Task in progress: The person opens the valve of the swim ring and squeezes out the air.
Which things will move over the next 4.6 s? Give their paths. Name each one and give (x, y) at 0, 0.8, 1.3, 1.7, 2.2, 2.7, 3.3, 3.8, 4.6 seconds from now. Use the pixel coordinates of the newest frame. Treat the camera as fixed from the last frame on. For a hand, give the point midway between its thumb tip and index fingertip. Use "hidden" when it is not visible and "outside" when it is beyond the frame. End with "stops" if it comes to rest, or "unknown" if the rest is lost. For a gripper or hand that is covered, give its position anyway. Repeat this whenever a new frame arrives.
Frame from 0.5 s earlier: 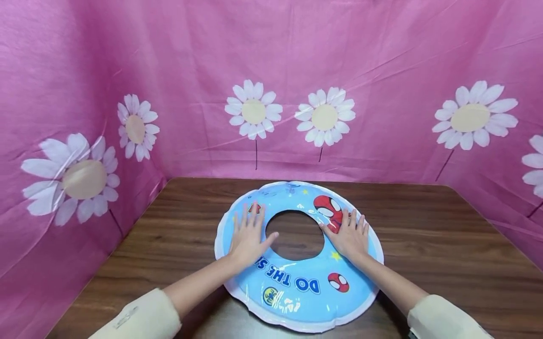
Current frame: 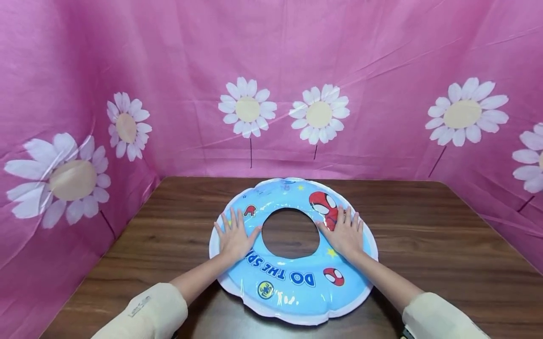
right hand: (337, 217) (326, 207) (324, 208) (322, 207) (317, 211) unknown

